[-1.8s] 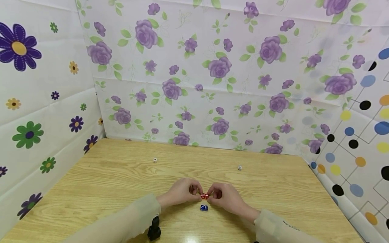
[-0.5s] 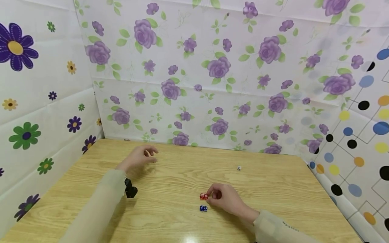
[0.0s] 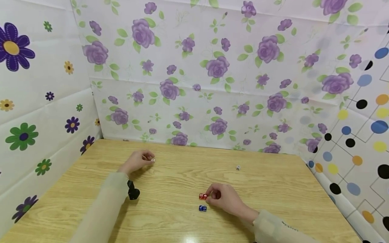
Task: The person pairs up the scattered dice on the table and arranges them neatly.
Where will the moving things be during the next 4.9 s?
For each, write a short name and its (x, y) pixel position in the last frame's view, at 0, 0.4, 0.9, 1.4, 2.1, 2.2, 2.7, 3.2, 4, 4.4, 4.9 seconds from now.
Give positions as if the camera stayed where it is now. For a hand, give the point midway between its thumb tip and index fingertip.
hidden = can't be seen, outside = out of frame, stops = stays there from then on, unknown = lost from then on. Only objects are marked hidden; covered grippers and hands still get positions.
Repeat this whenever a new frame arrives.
white die: (153, 160) (153, 160) (154, 161) (161, 164) (180, 172) (182, 173) (192, 179) (198, 183) (202, 187) stops
left hand: (153, 159) (152, 160) (153, 161) (159, 163) (178, 172) (180, 173) (189, 178) (195, 183) (198, 186) stops

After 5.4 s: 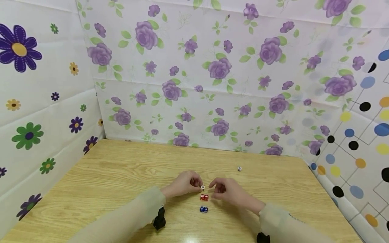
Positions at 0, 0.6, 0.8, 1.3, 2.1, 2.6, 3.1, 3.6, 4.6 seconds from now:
white die: (239, 169) (240, 169) (240, 169) (240, 169) (235, 172) (226, 178) (217, 183) (210, 187) (207, 189)
right hand: (208, 190) (226, 164) (231, 163) (235, 167) (231, 172) (223, 177) (214, 183) (207, 187) (204, 188)

